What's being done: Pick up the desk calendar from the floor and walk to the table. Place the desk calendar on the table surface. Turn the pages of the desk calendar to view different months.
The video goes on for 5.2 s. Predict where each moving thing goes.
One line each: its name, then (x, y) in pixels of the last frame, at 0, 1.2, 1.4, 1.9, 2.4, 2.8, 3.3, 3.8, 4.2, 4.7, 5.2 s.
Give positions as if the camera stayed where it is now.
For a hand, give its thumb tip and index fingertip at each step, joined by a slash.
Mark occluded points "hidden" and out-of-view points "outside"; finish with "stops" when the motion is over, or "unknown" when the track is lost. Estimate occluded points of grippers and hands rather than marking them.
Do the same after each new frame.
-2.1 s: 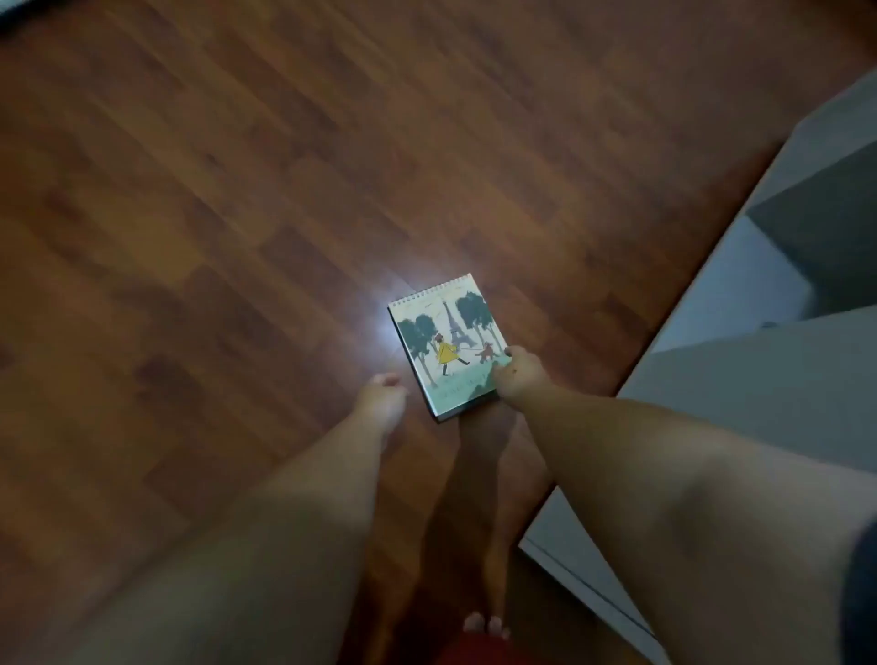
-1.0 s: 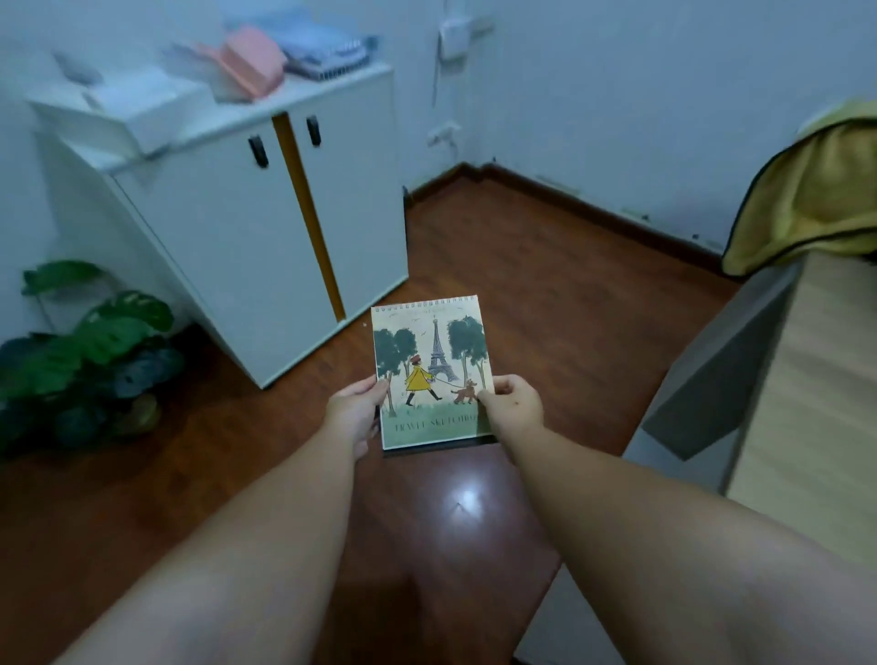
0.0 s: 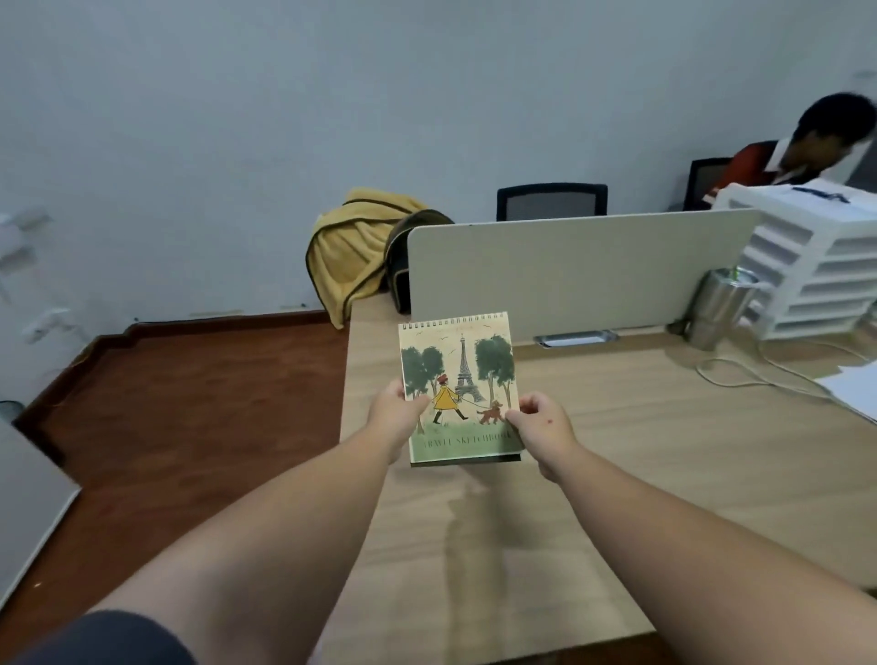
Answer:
illustrated spiral desk calendar: (460, 388) (535, 404) (536, 409) (543, 409) (546, 411) (554, 418) (560, 398) (545, 405) (546, 405) (549, 410) (555, 419)
left hand: (426, 399)/(426, 384) (511, 441)/(505, 419) (492, 454)/(498, 423) (512, 440)/(499, 423) (515, 440)/(502, 426) (498, 436)/(510, 444) (517, 443)/(516, 437) (509, 429)/(502, 423) (506, 444)/(500, 429) (513, 451)/(499, 439) (514, 448)/(515, 461)
right hand: (509, 415)/(509, 414) (570, 441)/(559, 433) (572, 445)/(561, 440) (580, 422)/(577, 418) (593, 444)/(577, 417) (594, 433)/(598, 445) (632, 321)/(622, 320) (591, 323)/(579, 316) (598, 444)/(581, 423) (599, 452)/(584, 432) (600, 449)/(605, 453)

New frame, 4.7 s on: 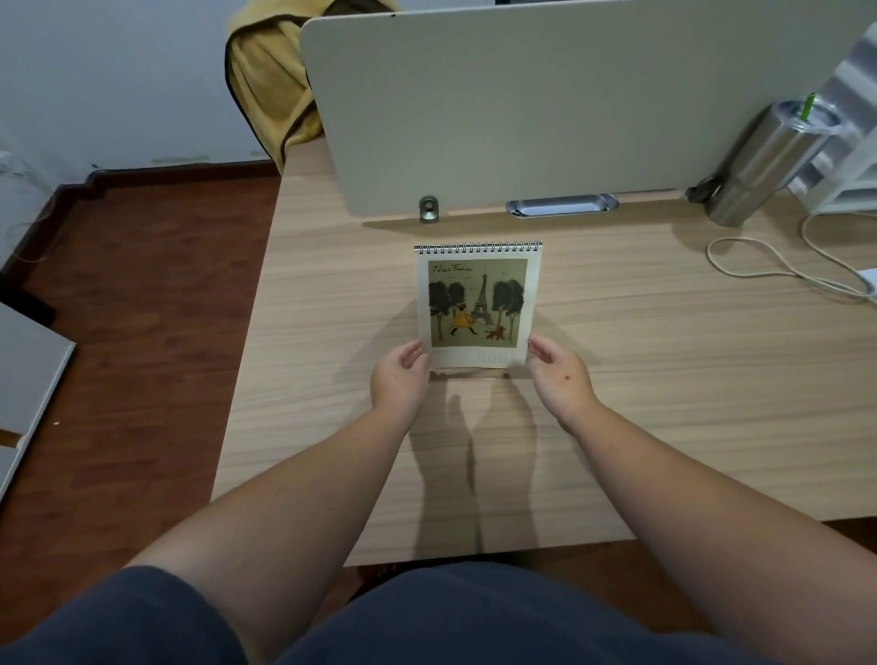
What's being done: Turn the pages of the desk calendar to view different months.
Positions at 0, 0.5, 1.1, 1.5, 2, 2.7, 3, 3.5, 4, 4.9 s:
illustrated spiral desk calendar: (478, 307) (478, 321) (485, 326) (479, 324) (483, 331) (488, 327) (479, 314) (483, 308) (483, 316) (488, 327)
left hand: (423, 356)/(415, 338) (423, 353)/(419, 370) (425, 362)/(438, 367) (429, 361)/(432, 365) (425, 366)/(428, 369) (417, 333)/(412, 320) (426, 315)/(425, 303) (418, 315)/(426, 310) (416, 321)/(422, 317) (414, 320)/(429, 321)
right hand: (529, 362)/(520, 335) (528, 360)/(532, 366) (547, 356)/(551, 375) (582, 252)/(575, 258) (546, 201)/(539, 202) (536, 333)/(520, 337) (578, 195)/(541, 213) (565, 196)/(536, 211) (534, 345)/(519, 344) (536, 349)/(550, 359)

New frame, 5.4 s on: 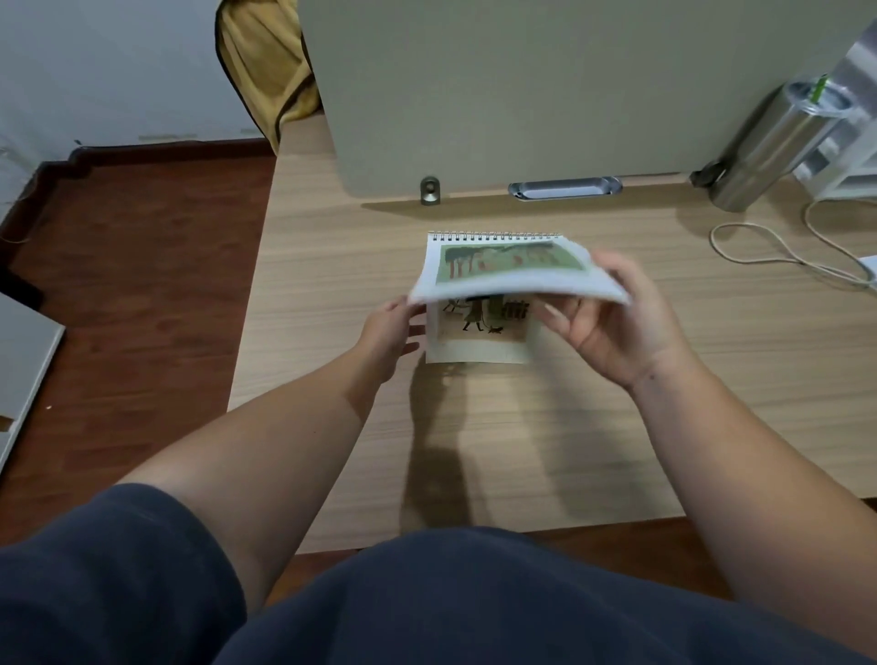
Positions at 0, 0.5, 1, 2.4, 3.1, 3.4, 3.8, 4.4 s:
left hand: (420, 299)/(432, 299) (422, 299)/(431, 295) (428, 307)/(434, 304) (419, 332)/(437, 310) (422, 300)/(440, 305) (426, 306)/(445, 309) (429, 309)/(443, 311) (425, 314)/(440, 312)
right hand: (576, 256)/(546, 255) (562, 204)/(539, 213) (535, 316)/(534, 316) (575, 276)/(576, 280) (563, 227)/(549, 239) (568, 231)/(535, 258) (552, 317)/(546, 299) (540, 317)/(553, 318)

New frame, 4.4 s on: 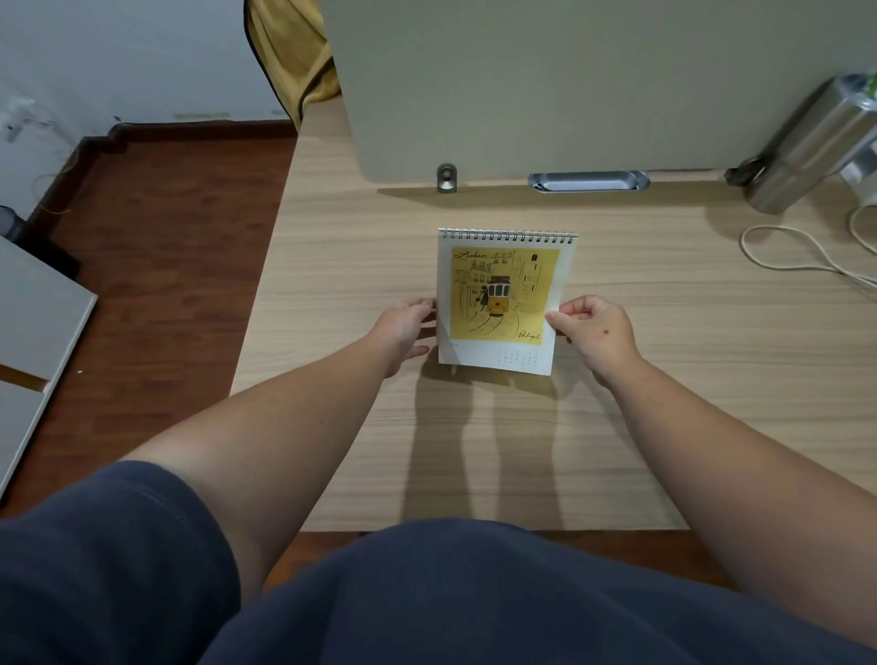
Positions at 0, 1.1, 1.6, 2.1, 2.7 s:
left hand: (428, 304)/(444, 303) (424, 298)/(445, 307) (428, 293)/(446, 303) (442, 283)/(458, 294) (421, 334)/(450, 313)
right hand: (546, 314)/(558, 316) (608, 166)/(598, 165) (590, 229)/(587, 211) (546, 285)/(538, 298) (544, 284)/(542, 317)

